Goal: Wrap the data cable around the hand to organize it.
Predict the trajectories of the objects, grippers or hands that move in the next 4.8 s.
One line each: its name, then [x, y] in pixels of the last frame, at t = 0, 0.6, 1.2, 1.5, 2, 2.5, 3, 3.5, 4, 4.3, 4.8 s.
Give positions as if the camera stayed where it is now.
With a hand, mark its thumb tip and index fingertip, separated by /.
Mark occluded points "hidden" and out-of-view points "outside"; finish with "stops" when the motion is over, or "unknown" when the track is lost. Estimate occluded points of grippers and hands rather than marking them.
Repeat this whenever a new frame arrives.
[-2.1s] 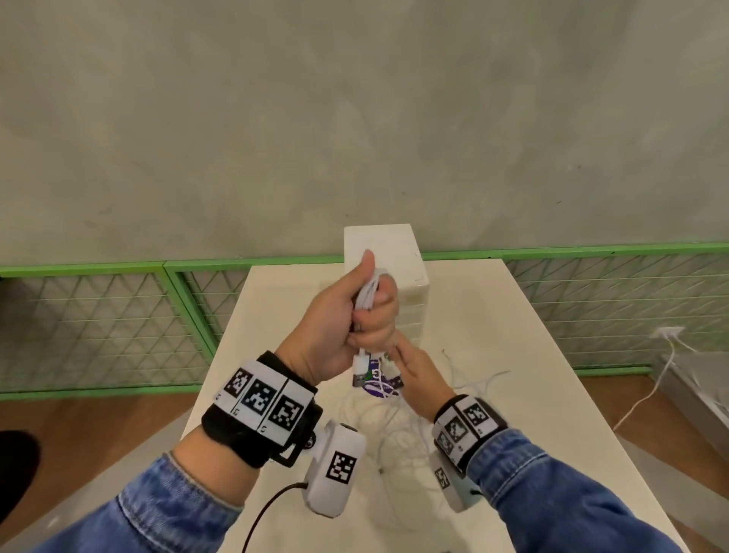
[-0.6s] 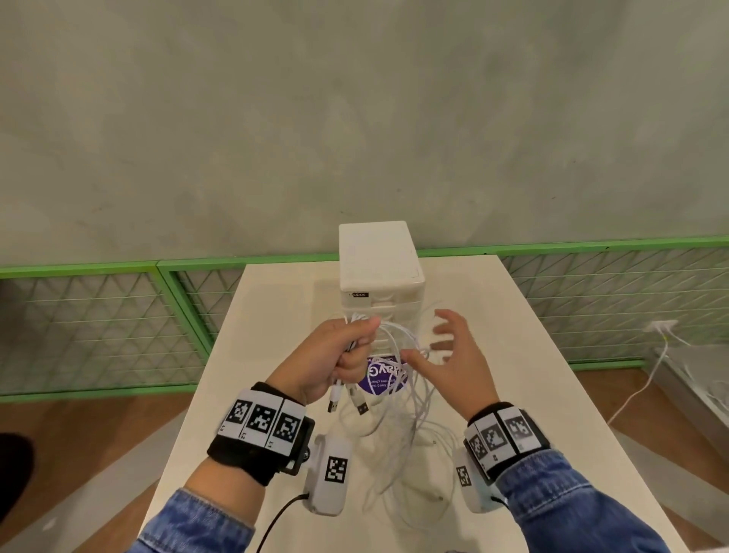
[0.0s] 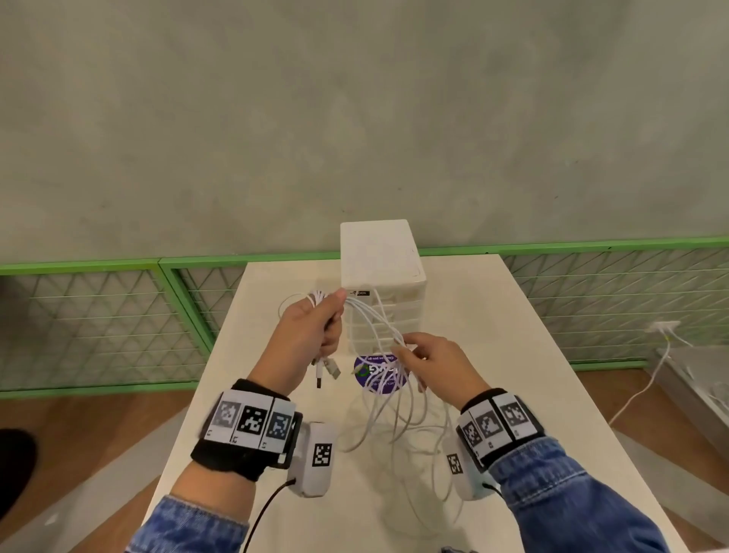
white data cable bundle: [355, 308] [357, 314] [360, 311] [359, 312] [359, 318] [362, 323] [368, 334] [327, 342] [337, 346] [366, 339] [350, 356]
left hand: [342, 290]/[328, 322] [363, 306]/[360, 342] [391, 340]/[377, 348] [384, 341]/[350, 347] [380, 343]/[344, 355] [400, 353]/[386, 348] [398, 361]/[384, 365] [348, 359]/[329, 362] [356, 349]/[332, 364] [401, 364]/[397, 356] [378, 380]/[350, 379]
right hand: [395, 344]/[392, 340] [402, 334]/[395, 337] [412, 319]/[403, 314] [409, 320]/[399, 313] [409, 331]/[405, 323] [397, 341]/[391, 330] [404, 319]/[395, 307] [406, 319]/[407, 329] [397, 343]/[391, 355] [391, 307]/[373, 312] [460, 291]/[444, 255]

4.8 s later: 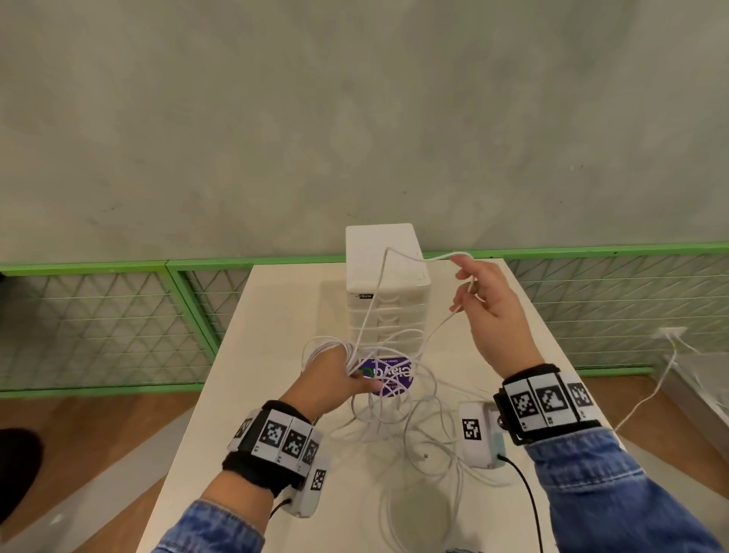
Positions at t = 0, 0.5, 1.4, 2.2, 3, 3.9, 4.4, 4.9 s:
white data cable bundle: [355, 358] [357, 358] [361, 323] [360, 313] [383, 323] [343, 280] [355, 328] [373, 344]
left hand: [383, 382]/[355, 381] [385, 361]/[352, 374] [361, 306]/[344, 331] [359, 289]/[345, 320] [417, 333]/[382, 355] [322, 235]/[346, 235] [374, 340]/[360, 366] [406, 344]/[380, 372]
right hand: [465, 295]/[450, 258] [459, 297]/[444, 280] [417, 355]/[404, 351] [356, 394]/[353, 395] [385, 335]/[369, 292] [348, 362]/[345, 381] [360, 373]/[368, 385] [379, 348]/[377, 319]

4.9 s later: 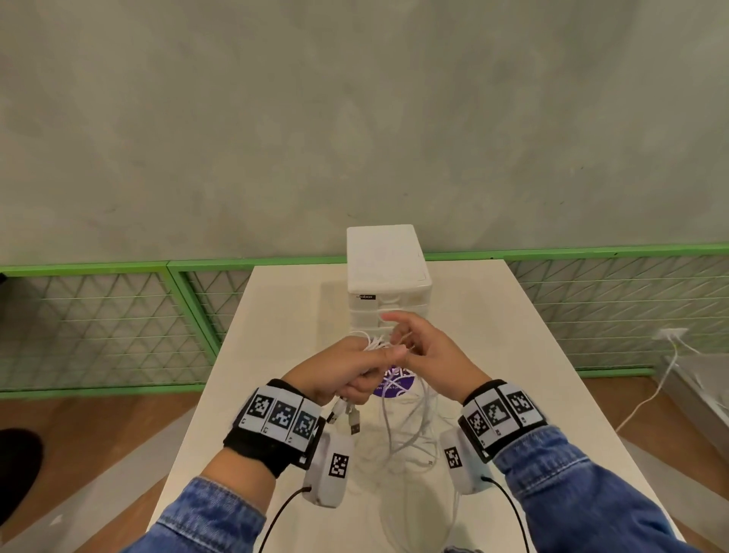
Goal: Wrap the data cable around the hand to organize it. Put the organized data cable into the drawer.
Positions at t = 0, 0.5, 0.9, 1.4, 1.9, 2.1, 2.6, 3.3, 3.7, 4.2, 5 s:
white data cable bundle: [375, 344] [375, 343] [382, 339] [358, 317] [330, 303] [319, 299] [321, 296] [374, 325] [398, 339] [369, 299] [341, 290]
left hand: [408, 344]/[381, 373] [400, 335]/[377, 369] [392, 330]/[395, 353] [340, 281]/[328, 314] [311, 267]/[301, 300] [295, 264]/[287, 297] [301, 260]/[288, 292] [379, 299]/[352, 329] [389, 306]/[369, 339] [325, 254]/[336, 294] [368, 288]/[360, 306]
right hand: [380, 349]/[378, 320] [380, 333]/[367, 344] [382, 328]/[376, 338] [409, 351]/[397, 355] [431, 365]/[418, 357] [450, 371]/[441, 375] [469, 405]/[470, 370] [389, 332]/[375, 320] [400, 313]/[384, 326] [382, 336]/[366, 345] [353, 364]/[366, 386]

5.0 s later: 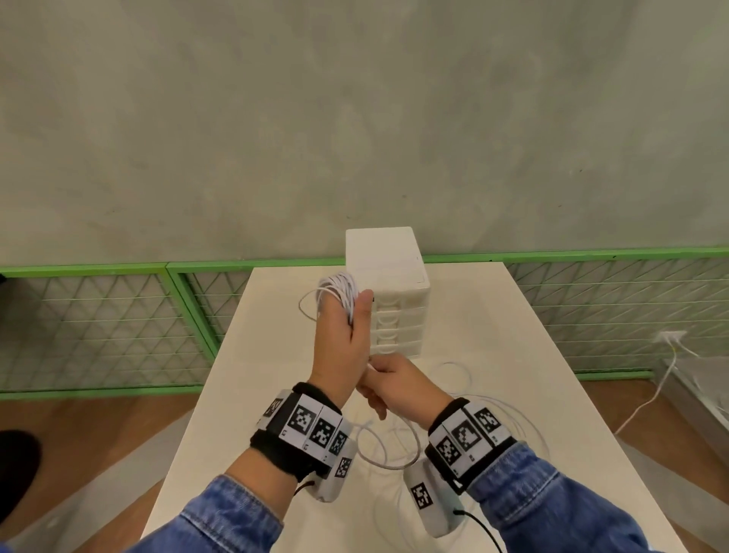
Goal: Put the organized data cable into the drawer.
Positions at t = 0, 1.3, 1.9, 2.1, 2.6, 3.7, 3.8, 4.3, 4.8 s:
white data cable bundle: [338, 292] [385, 371] [384, 346] [383, 336] [377, 323] [342, 337] [337, 335] [344, 359] [387, 333]
left hand: [365, 290]/[357, 308] [396, 333]/[387, 392] [405, 361]/[401, 360] [383, 325]/[393, 335] [350, 285]/[354, 310] [356, 323]/[327, 338] [350, 316]/[323, 333] [366, 343]/[339, 352] [369, 292]/[372, 327]
right hand: [351, 366]/[364, 389] [377, 396]/[373, 350] [390, 361]/[382, 350] [396, 351]/[391, 339] [402, 346]/[388, 350] [433, 338]/[421, 337] [428, 349]/[423, 362] [426, 352]/[423, 363] [388, 367]/[384, 390]

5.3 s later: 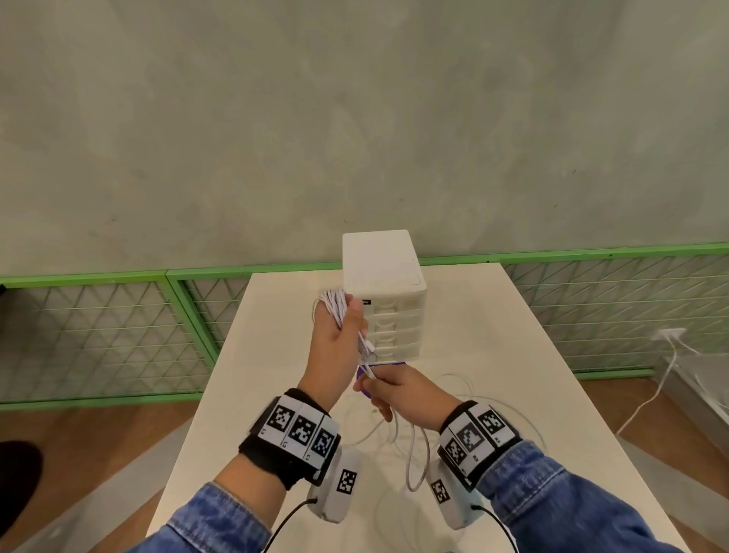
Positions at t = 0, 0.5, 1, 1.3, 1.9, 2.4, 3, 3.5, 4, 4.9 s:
white data cable bundle: [339, 310] [376, 315] [386, 347] [371, 348] [272, 301] [364, 322] [384, 343] [377, 302] [345, 284] [376, 318]
left hand: [355, 299]/[356, 308] [399, 332]/[384, 331] [397, 355]/[383, 357] [379, 354]/[364, 359] [284, 297]/[276, 314] [376, 322]/[365, 334] [404, 364]/[387, 375] [352, 258]/[379, 296] [322, 239]/[344, 246] [391, 330]/[374, 334]
right hand: [365, 379]/[356, 394] [370, 408]/[365, 416] [386, 397]/[373, 412] [396, 386]/[388, 394] [516, 342]/[505, 337] [365, 353]/[384, 280] [384, 325]/[376, 320] [385, 341]/[388, 358] [363, 361]/[366, 381] [381, 379]/[378, 366]

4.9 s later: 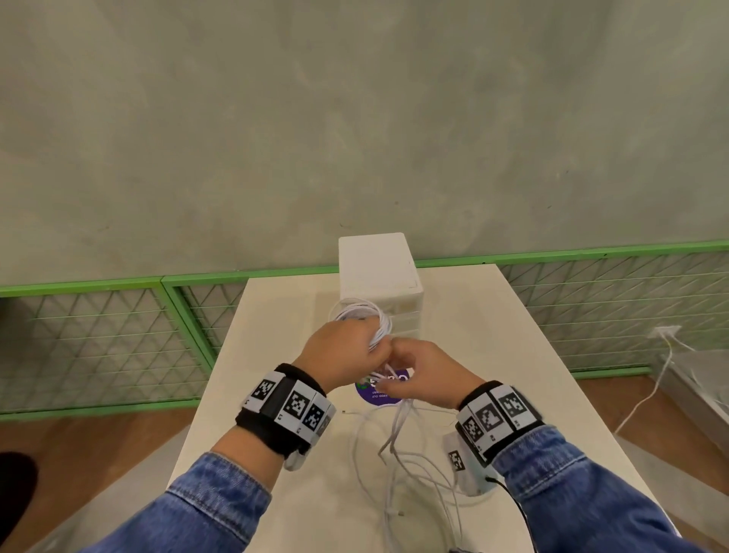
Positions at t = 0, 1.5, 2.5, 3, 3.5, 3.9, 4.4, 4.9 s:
white data cable bundle: [372, 322] [342, 310] [361, 308] [299, 276] [381, 347] [384, 327] [338, 267] [366, 322]
left hand: [388, 334]/[371, 338] [358, 302]/[352, 330] [345, 271]/[348, 293] [314, 258]/[320, 280] [398, 305]/[393, 342] [415, 342]/[406, 338] [368, 245]/[349, 243] [404, 326]/[379, 344]
right hand: [379, 383]/[375, 370] [377, 328]/[379, 350] [384, 372]/[379, 375] [355, 365]/[347, 393] [387, 332]/[396, 308] [400, 309]/[398, 310] [374, 383]/[360, 392] [385, 341]/[394, 333]

